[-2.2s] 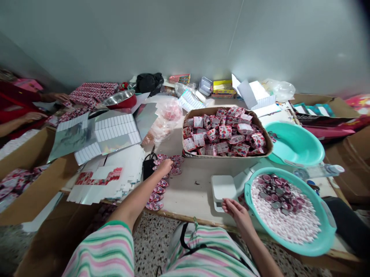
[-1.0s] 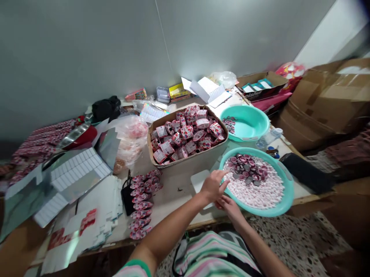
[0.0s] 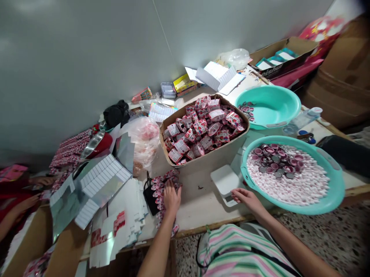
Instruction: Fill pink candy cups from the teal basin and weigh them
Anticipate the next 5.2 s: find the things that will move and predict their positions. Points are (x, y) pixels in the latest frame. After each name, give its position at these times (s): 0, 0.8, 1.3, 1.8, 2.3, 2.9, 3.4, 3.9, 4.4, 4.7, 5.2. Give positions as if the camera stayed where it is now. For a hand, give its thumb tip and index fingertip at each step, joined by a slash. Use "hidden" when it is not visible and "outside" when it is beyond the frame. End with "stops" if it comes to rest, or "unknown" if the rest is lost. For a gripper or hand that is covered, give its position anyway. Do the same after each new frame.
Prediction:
pink patterned candy cup: hidden hidden hidden hidden hidden hidden (227, 128) (262, 178) (296, 193) (310, 196) (312, 201)
handful of pale pink candies: hidden hidden hidden hidden hidden hidden hidden hidden (322, 181) (330, 181) (326, 187)
left hand: (180, 188)/(172, 180) (178, 189)/(173, 182) (179, 187)/(174, 182) (198, 165)/(197, 161) (231, 132)/(235, 133) (225, 135)/(227, 137) (235, 133)/(232, 127) (270, 182)/(259, 178) (301, 202)/(293, 187) (312, 202)/(310, 189) (319, 207)/(314, 191)
right hand: (232, 191)/(232, 194) (233, 189)/(234, 193) (247, 197)/(244, 198) (298, 185)/(292, 185) (303, 177)/(298, 179) (284, 187)/(287, 184) (279, 189)/(282, 189) (284, 176)/(291, 183) (315, 167)/(310, 168) (325, 165)/(315, 167) (321, 169)/(320, 174)

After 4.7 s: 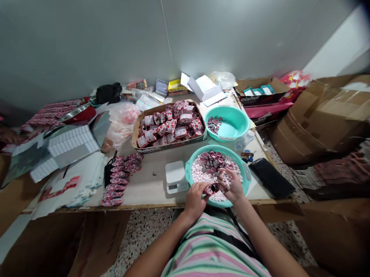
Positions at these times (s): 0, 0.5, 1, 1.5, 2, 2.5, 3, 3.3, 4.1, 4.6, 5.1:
pink patterned candy cup: (210, 189) (211, 193) (210, 193) (210, 191) (212, 188) (212, 187) (210, 187) (211, 185) (201, 185) (203, 185) (211, 192)
handful of pale pink candies: (224, 181) (221, 185) (219, 186) (219, 182) (220, 182) (220, 181) (218, 177) (225, 171) hidden hidden hidden
left hand: (210, 194)/(212, 185) (213, 198)/(215, 187) (213, 200)/(212, 187) (214, 197)/(212, 184) (216, 194)/(215, 183) (218, 193)/(216, 181) (216, 191)/(213, 180) (214, 188)/(212, 179) (204, 189)/(201, 179) (206, 190)/(203, 181) (213, 198)/(213, 186)
right hand: (226, 169)/(221, 170) (222, 172)/(222, 176) (219, 172)/(219, 176) (219, 171)/(219, 176) (221, 168)/(219, 175) (224, 167)/(218, 177) (225, 165)/(218, 174) (236, 162)/(230, 169) (206, 190)/(207, 186) (218, 171)/(220, 180) unknown

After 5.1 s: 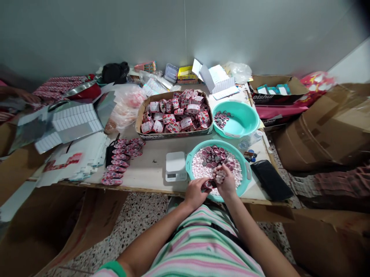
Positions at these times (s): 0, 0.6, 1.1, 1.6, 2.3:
left hand: (210, 191)/(212, 179) (211, 190)/(212, 178) (212, 189)/(212, 178) (210, 185)/(208, 176) (207, 184)/(207, 174)

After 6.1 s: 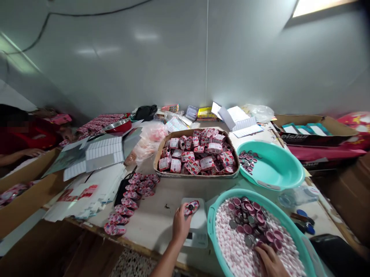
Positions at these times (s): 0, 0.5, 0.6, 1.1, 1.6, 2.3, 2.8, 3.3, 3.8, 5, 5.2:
left hand: (190, 215)/(189, 204) (183, 240)/(179, 228) (182, 249)/(178, 238) (181, 262)/(179, 251) (184, 269)/(183, 256) (184, 273)/(183, 261) (178, 255)/(178, 245) (171, 238)/(172, 230) (165, 236)/(166, 228) (171, 228)/(174, 226) (172, 231)/(175, 229)

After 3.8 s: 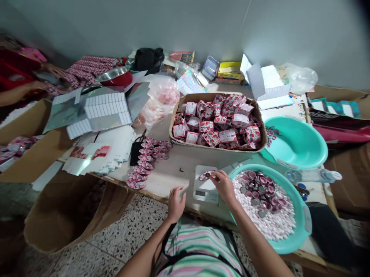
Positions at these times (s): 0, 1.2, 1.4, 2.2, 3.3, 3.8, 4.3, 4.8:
pink patterned candy cup: (205, 176) (205, 176) (205, 176) (206, 174) (158, 168) (159, 162) hidden hidden
left hand: (183, 194)/(184, 189) (189, 189)/(191, 188) (190, 192)/(192, 191) (209, 177)/(205, 168) (156, 172)/(159, 166) (157, 166)/(158, 159) (195, 138)/(195, 133) (193, 137)/(194, 133)
right hand: (210, 176)/(209, 174) (249, 199)/(247, 196) (249, 197)/(247, 192) (244, 192)/(245, 189) unknown

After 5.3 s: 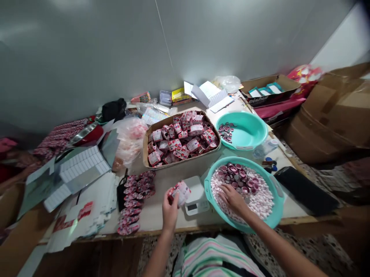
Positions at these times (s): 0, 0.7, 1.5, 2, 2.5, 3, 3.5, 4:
pink patterned candy cup: (180, 193) (204, 213) (226, 222) (225, 215) (239, 209) stops
left hand: (177, 192)/(173, 188) (205, 216)/(197, 206) (225, 219)/(219, 211) (226, 217)/(218, 207) (239, 217)/(240, 201) (240, 214)/(237, 199) (241, 214)/(238, 199) (242, 215)/(239, 202)
right hand: (221, 193)/(218, 187) (223, 201)/(227, 205) (225, 203)/(229, 208) (243, 186)/(246, 194) (247, 181)/(250, 187) (247, 184)/(245, 191) (246, 186)/(239, 191) (248, 184)/(238, 192)

